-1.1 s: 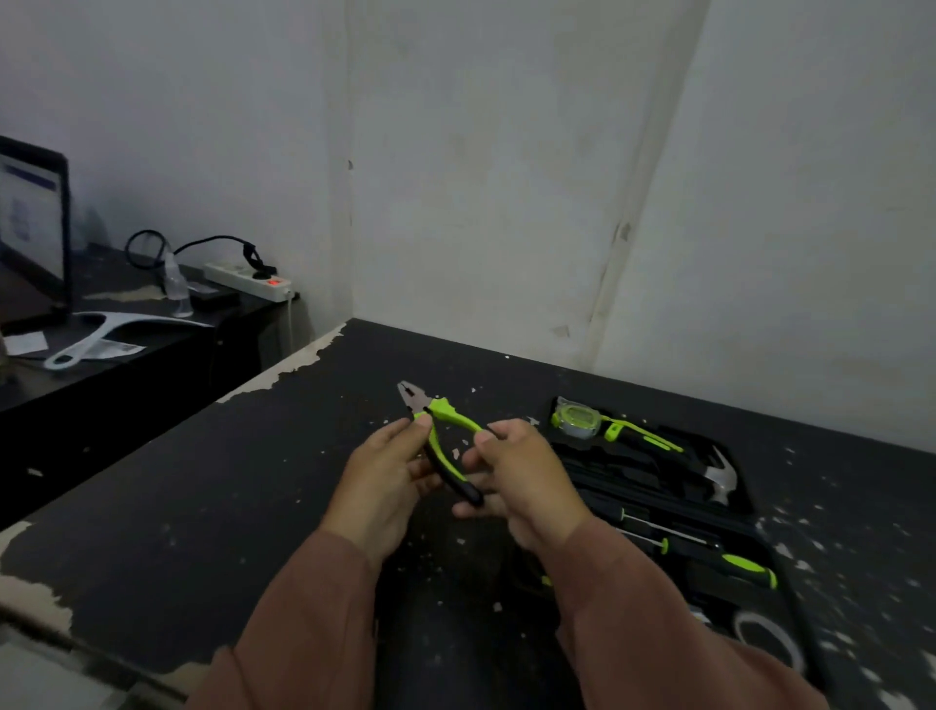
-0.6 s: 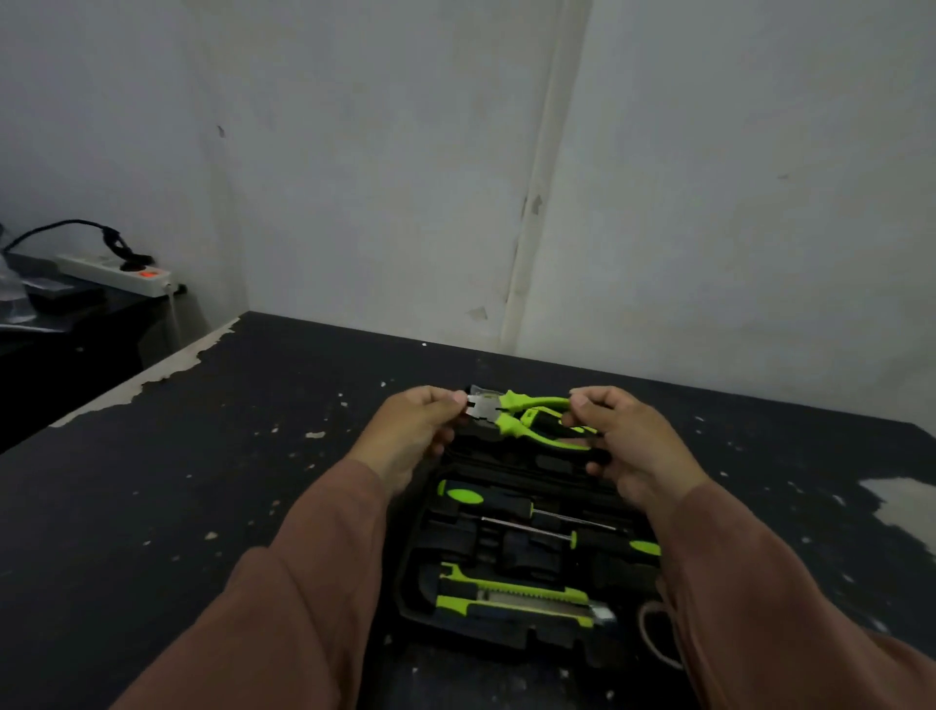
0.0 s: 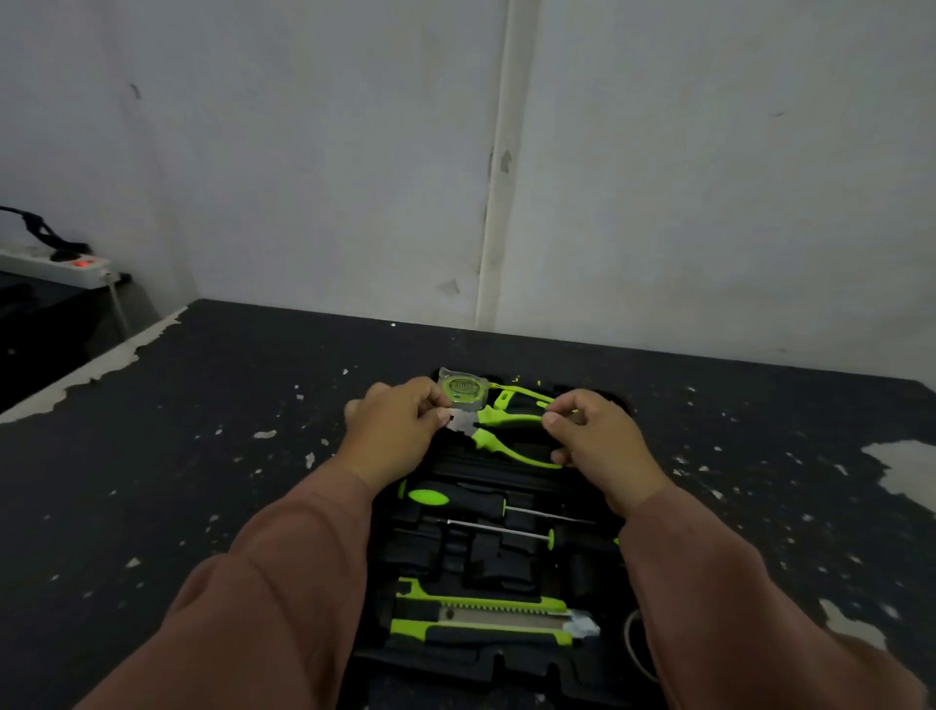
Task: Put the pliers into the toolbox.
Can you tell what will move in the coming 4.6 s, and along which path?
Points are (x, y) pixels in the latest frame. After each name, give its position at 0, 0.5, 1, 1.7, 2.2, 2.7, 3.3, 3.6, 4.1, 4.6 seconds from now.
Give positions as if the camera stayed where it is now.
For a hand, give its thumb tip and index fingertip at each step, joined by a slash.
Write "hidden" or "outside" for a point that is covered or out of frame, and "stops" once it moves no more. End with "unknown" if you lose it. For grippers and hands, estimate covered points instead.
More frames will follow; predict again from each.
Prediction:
black toolbox with green latch: (505, 520) (505, 520) (505, 520) (505, 520) (505, 520) (505, 520) (505, 520) (505, 520) (491, 490) (496, 469)
left hand: (447, 400)/(450, 401) (445, 409)/(448, 412) (449, 412)/(447, 417) (480, 437)/(480, 426) (485, 445)/(483, 428) (488, 444)/(489, 421) (486, 448)/(497, 443) (430, 378)/(432, 367) (468, 369)/(448, 389) (455, 350)/(447, 331)
right hand: (545, 412)/(543, 414) (545, 426)/(539, 416) (537, 435)/(543, 433) (480, 466)/(488, 433) (480, 483)/(489, 442) (504, 461)/(534, 462) (527, 475)/(516, 469) (534, 435)/(544, 412) (527, 423)/(546, 390) (520, 399)/(554, 351)

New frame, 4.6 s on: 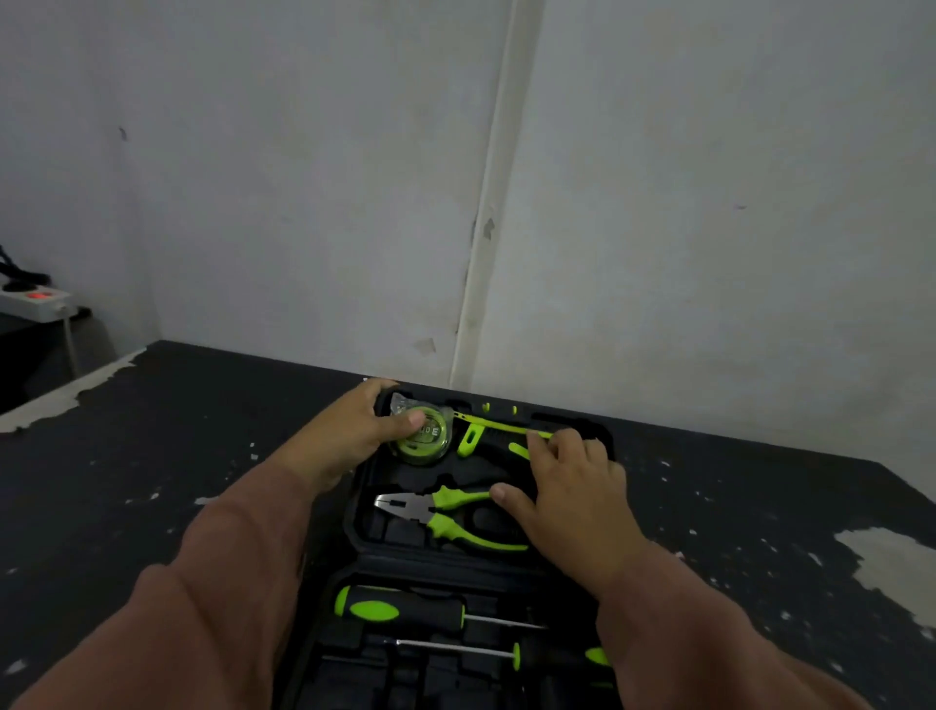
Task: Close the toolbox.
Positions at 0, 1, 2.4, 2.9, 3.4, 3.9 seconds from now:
black toolbox with green latch: (456, 578) outside outside outside outside outside
left hand: (425, 418)/(419, 397) outside/(449, 702) outside/(472, 632) outside/(462, 644) outside/(442, 657) outside/(445, 648)
right hand: (490, 476)/(528, 424) outside/(589, 670) outside/(579, 679) outside outside/(566, 709) outside/(564, 707)

